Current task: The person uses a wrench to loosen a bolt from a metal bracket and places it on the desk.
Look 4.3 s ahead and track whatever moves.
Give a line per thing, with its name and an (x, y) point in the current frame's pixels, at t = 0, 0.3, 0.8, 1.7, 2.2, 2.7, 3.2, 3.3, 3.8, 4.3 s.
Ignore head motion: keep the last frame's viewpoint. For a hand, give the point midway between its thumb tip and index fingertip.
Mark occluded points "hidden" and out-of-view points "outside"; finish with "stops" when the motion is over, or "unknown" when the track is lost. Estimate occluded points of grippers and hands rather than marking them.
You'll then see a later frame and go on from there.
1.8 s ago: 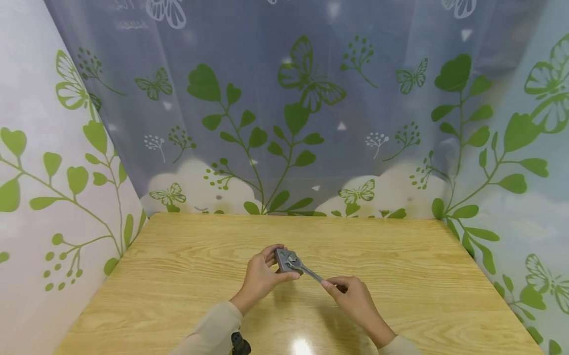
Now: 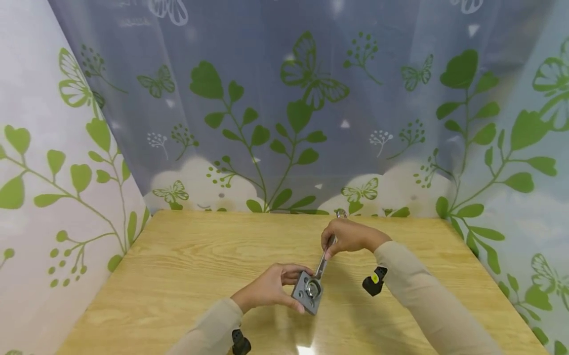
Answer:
silver combination wrench: (327, 252) (336, 257) (353, 270) (330, 286) (330, 286) (332, 285) (338, 266) (339, 263) (326, 255) (334, 257)
gray square metal bracket: (307, 292) (308, 293) (298, 281) (291, 261) (294, 262) (297, 263) (298, 271) (298, 273) (302, 285) (300, 282)
silver hex bolt: (310, 290) (312, 291) (303, 280) (295, 259) (297, 260) (299, 261) (300, 269) (301, 271) (307, 283) (305, 281)
left hand: (308, 284) (309, 286) (301, 274) (295, 256) (296, 257) (299, 257) (299, 265) (300, 267) (305, 277) (302, 275)
right hand: (323, 253) (333, 256) (344, 266) (324, 282) (326, 283) (326, 281) (326, 264) (325, 261) (322, 255) (329, 256)

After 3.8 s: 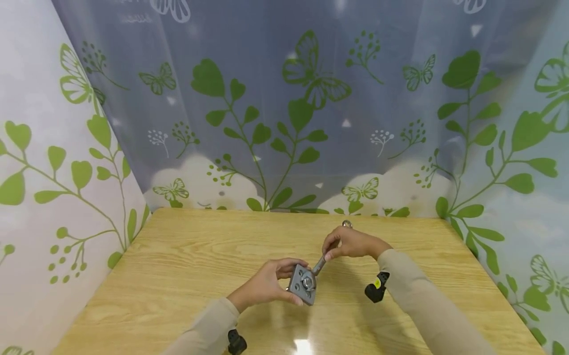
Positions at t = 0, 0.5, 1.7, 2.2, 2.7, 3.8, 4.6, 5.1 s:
silver combination wrench: (326, 254) (334, 256) (324, 277) (319, 281) (322, 279) (325, 255) (352, 262) (333, 275)
gray square metal bracket: (302, 284) (300, 281) (287, 258) (286, 257) (290, 258) (305, 292) (294, 273) (289, 261)
silver hex bolt: (307, 282) (305, 279) (291, 255) (289, 255) (292, 256) (308, 290) (298, 271) (293, 259)
left hand: (305, 276) (302, 274) (290, 252) (291, 250) (293, 252) (307, 282) (296, 265) (292, 254)
right hand: (322, 254) (329, 255) (318, 274) (312, 276) (316, 272) (319, 258) (339, 258) (323, 269)

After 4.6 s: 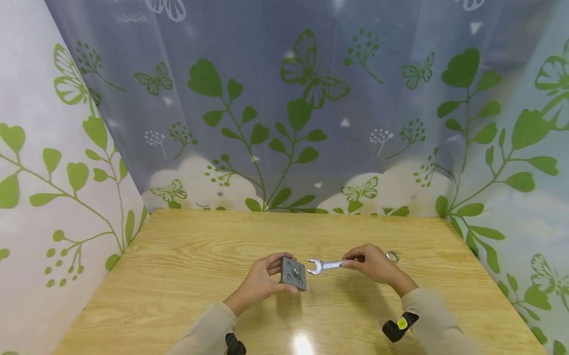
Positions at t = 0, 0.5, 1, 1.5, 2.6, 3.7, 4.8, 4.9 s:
silver combination wrench: (351, 262) (333, 276) (323, 278) (330, 274) (324, 258) (349, 280) (354, 284) (354, 284)
gray square metal bracket: (293, 274) (288, 262) (287, 259) (290, 267) (299, 284) (283, 270) (289, 267) (290, 269)
silver hex bolt: (297, 272) (292, 260) (290, 256) (293, 264) (303, 280) (286, 268) (294, 265) (295, 267)
left hand: (295, 266) (291, 254) (290, 251) (292, 259) (299, 273) (285, 262) (293, 261) (295, 262)
right hand: (338, 259) (323, 270) (314, 272) (318, 267) (318, 258) (341, 274) (307, 260) (302, 259)

